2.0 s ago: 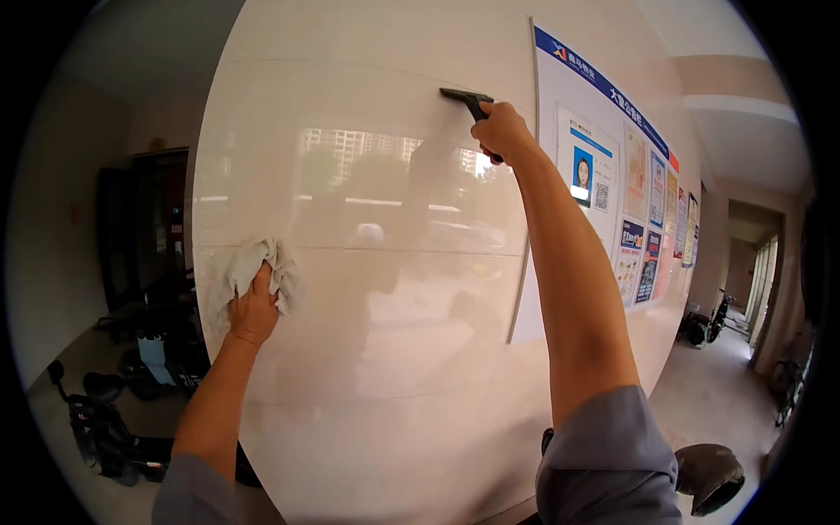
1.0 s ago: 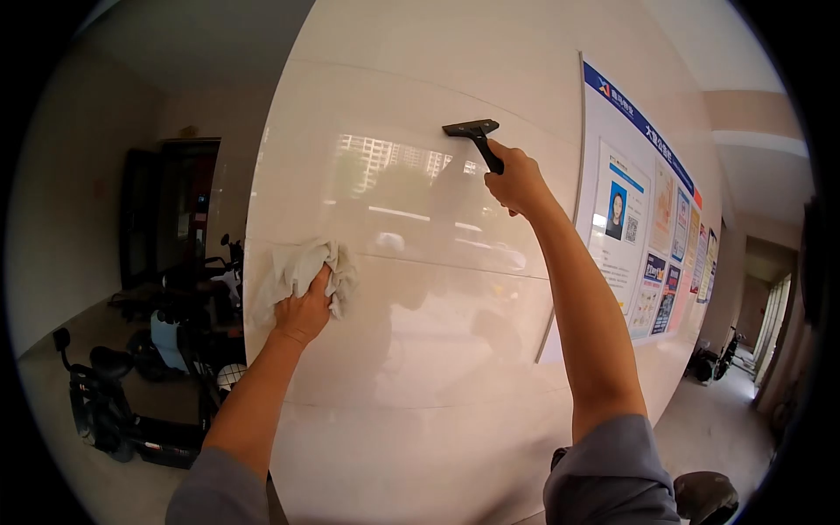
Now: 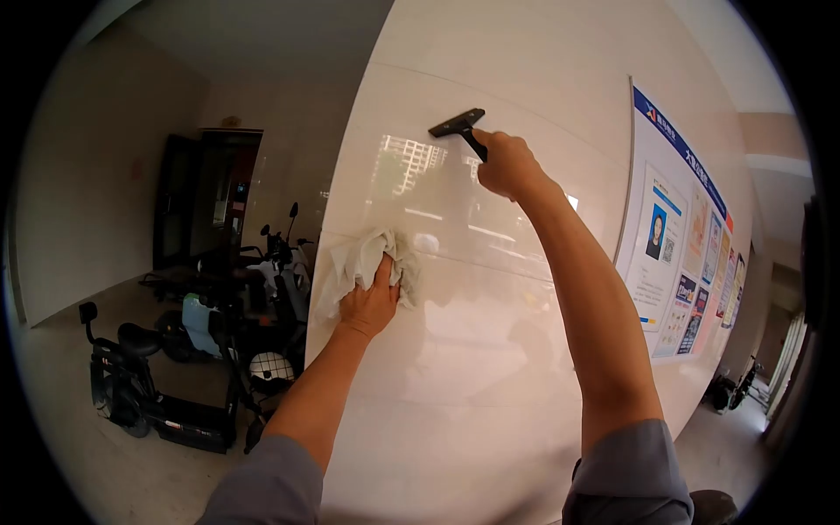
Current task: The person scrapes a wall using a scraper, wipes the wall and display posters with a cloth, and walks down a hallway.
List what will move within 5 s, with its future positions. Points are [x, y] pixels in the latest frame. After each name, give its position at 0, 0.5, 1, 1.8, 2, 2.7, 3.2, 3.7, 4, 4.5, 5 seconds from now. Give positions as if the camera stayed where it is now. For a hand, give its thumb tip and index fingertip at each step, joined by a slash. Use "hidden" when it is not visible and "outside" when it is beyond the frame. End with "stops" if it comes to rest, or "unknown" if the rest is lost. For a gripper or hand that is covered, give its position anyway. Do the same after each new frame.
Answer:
black scraper: [471, 139] [434, 108] [545, 332] outside [602, 522] [484, 403] [391, 280] [447, 372] [555, 508] outside outside
white cleaning cloth: [371, 269] [376, 271] [346, 260] [472, 280] [336, 233] [330, 297] [332, 298] [329, 296] [373, 263] [335, 254] [463, 410]
left hand: [394, 290]/[385, 254] [397, 291]/[391, 259] [371, 270]/[349, 241] [487, 298]/[492, 273] [355, 245]/[350, 213] [349, 311]/[357, 279] [354, 316]/[361, 287] [340, 312]/[343, 278] [393, 282]/[388, 243] [363, 280]/[366, 261] [454, 427]/[463, 422]
right hand: [495, 170]/[480, 148] [455, 131]/[445, 116] [562, 376]/[562, 337] outside outside [480, 450]/[494, 405] [370, 323]/[395, 294] [430, 423]/[455, 379] outside/[554, 518] outside outside

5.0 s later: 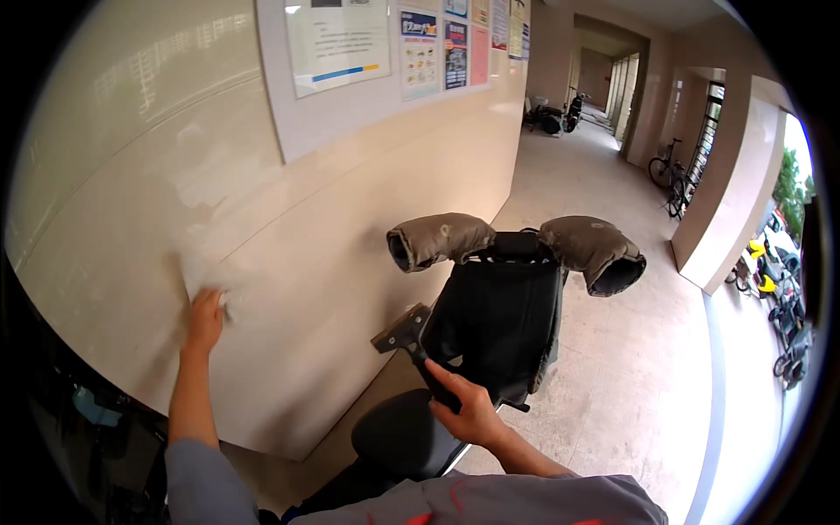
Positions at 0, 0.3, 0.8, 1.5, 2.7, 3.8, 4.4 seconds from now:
black scraper: [420, 358] [446, 365] [510, 507] [703, 369] [686, 258] [566, 147] [526, 138]
white cleaning cloth: [210, 282] [256, 426] [455, 497] [667, 349] [628, 213] [539, 148] [528, 146]
left hand: [215, 303]/[220, 292] [238, 427]/[245, 410] [450, 508]/[431, 475] [663, 349]/[650, 334] [623, 206]/[621, 204] [536, 139]/[530, 140] [527, 138]/[521, 140]
right hand: [436, 405]/[432, 361] [466, 403]/[460, 361] [513, 517]/[498, 498] [708, 397]/[710, 375] [687, 264]/[686, 264] [571, 150]/[570, 153] [530, 141]/[531, 145]

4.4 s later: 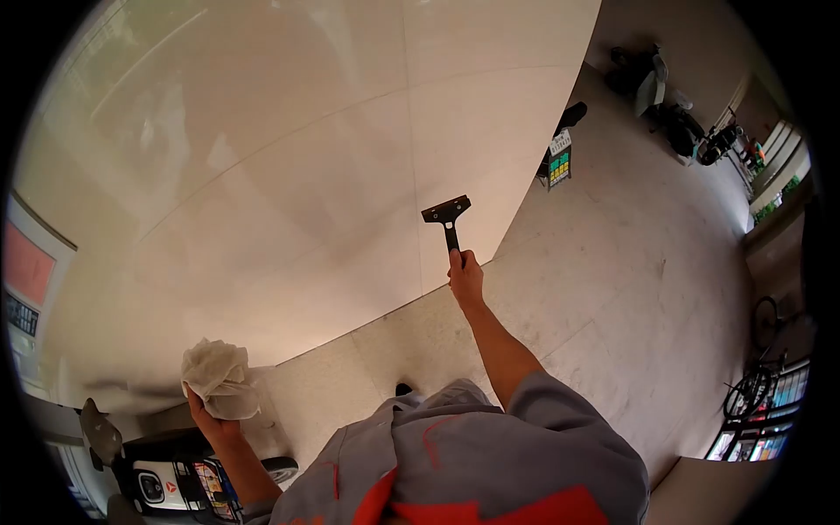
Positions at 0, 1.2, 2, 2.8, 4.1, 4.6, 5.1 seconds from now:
black scraper: [450, 234] [497, 149] [548, 99] [597, 13] [601, 90] [492, 70] [324, 101]
white cleaning cloth: [220, 378] [296, 344] [373, 298] [379, 59] [615, 98] outside hidden
left hand: [186, 379]/[196, 360] [252, 358]/[262, 327] [347, 303]/[337, 258] [360, 56]/[350, 45] [591, 58]/[601, 61] [486, 61]/[475, 38] [306, 74]/[295, 59]
right hand: [453, 250]/[453, 261] [500, 159]/[492, 175] [553, 107]/[545, 120] [600, 29]/[587, 39] [630, 106]/[622, 86] unknown

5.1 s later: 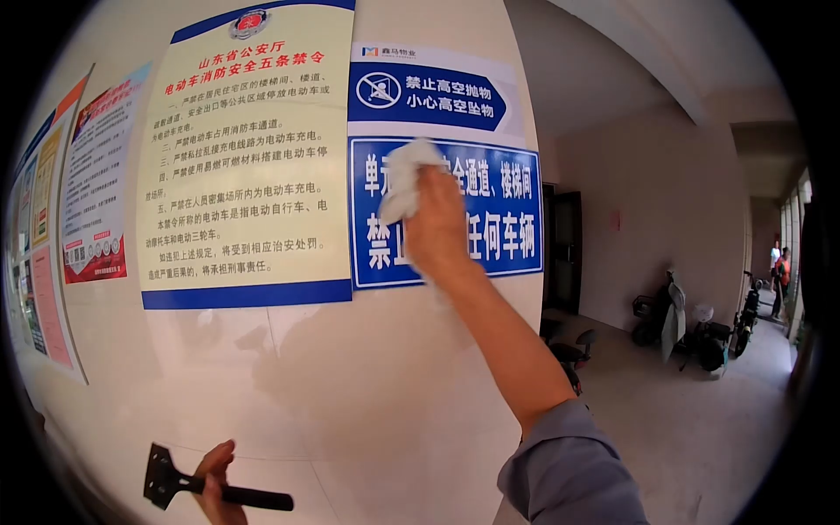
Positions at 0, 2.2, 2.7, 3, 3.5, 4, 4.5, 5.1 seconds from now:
black scraper: [207, 487] hidden [93, 405] [108, 420] [120, 406] [95, 415] [91, 422] [103, 446]
white cleaning cloth: [408, 179] [211, 161] [281, 167] [315, 129] [258, 91] [215, 54] [300, 49] [336, 73]
left hand: [193, 476]/[209, 451] [98, 413]/[118, 415] [89, 390]/[108, 403] [109, 406]/[123, 416] [125, 398]/[136, 406] [102, 406]/[114, 415] [89, 407]/[103, 417] [102, 430]/[112, 442]
right hand: [442, 187]/[458, 157] [187, 194]/[198, 160] [267, 163]/[269, 129] [350, 91]/[355, 81] [259, 84]/[274, 60] [168, 82]/[179, 66] [304, 34]/[312, 29] [350, 41]/[368, 16]

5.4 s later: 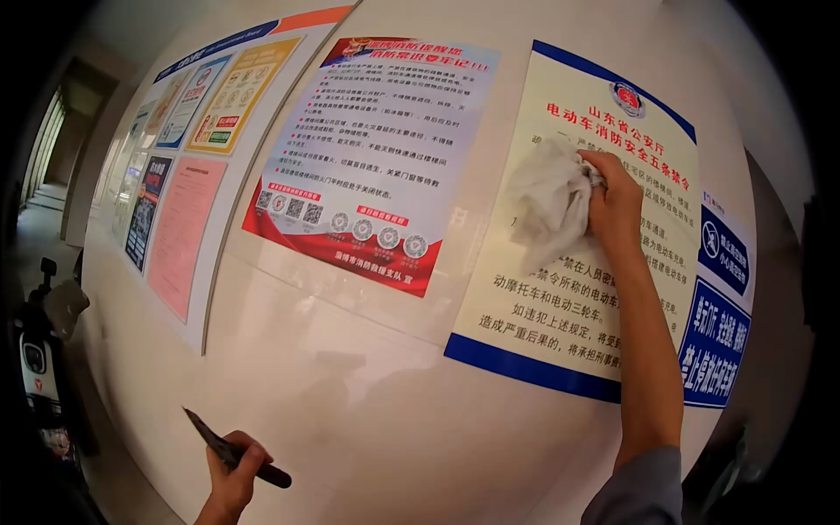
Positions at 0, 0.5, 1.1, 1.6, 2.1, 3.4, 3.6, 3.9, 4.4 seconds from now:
black scraper: [230, 453] [161, 399] [141, 409] [133, 460] [97, 462] [111, 484] [104, 476] stops
white cleaning cloth: [556, 201] [219, 436] [203, 495] outside outside outside outside stops
left hand: [269, 439]/[272, 446] [182, 397]/[180, 401] [160, 419]/[151, 423] [152, 474]/[156, 473] [115, 481]/[123, 469] [117, 504]/[128, 499] [115, 499]/[123, 491] [115, 496]/[120, 489] [113, 489]/[114, 483]
right hand: [579, 186]/[569, 161] [279, 407]/[266, 399] [290, 512]/[287, 510] outside outside outside outside outside outside

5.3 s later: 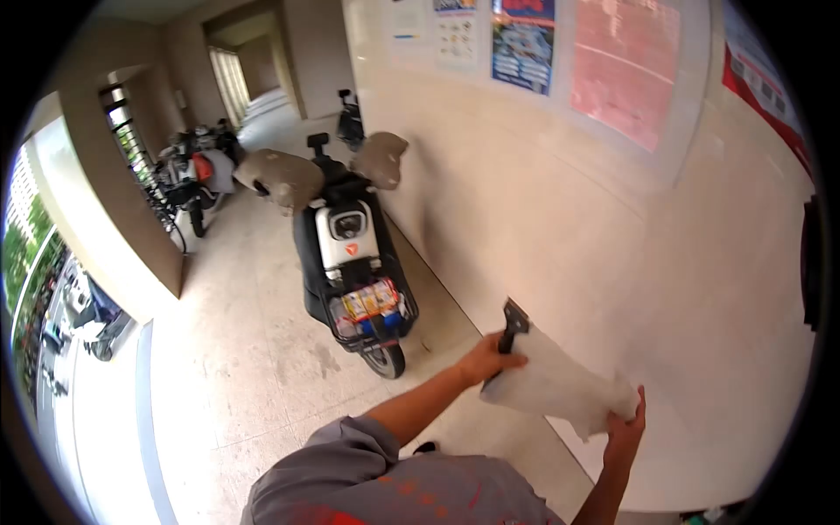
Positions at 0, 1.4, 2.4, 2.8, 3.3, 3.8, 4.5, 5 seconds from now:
black scraper: [507, 341] [501, 223] [464, 143] [447, 148] [483, 149] [455, 150] [478, 131] [502, 101]
white cleaning cloth: [562, 383] [562, 256] [568, 51] [624, 20] [601, 110] [627, 53] outside outside
left hand: [523, 363]/[525, 329] [520, 221]/[539, 224] [475, 137]/[483, 137] [458, 136]/[464, 137] [495, 142]/[501, 141] [465, 141]/[470, 141] [491, 126]/[496, 123] [517, 97]/[518, 97]
right hand: [612, 413]/[639, 384] [581, 256]/[575, 243] [564, 68]/[559, 46] [620, 34]/[620, 9] [600, 130]/[592, 111] [622, 68]/[616, 41] outside outside

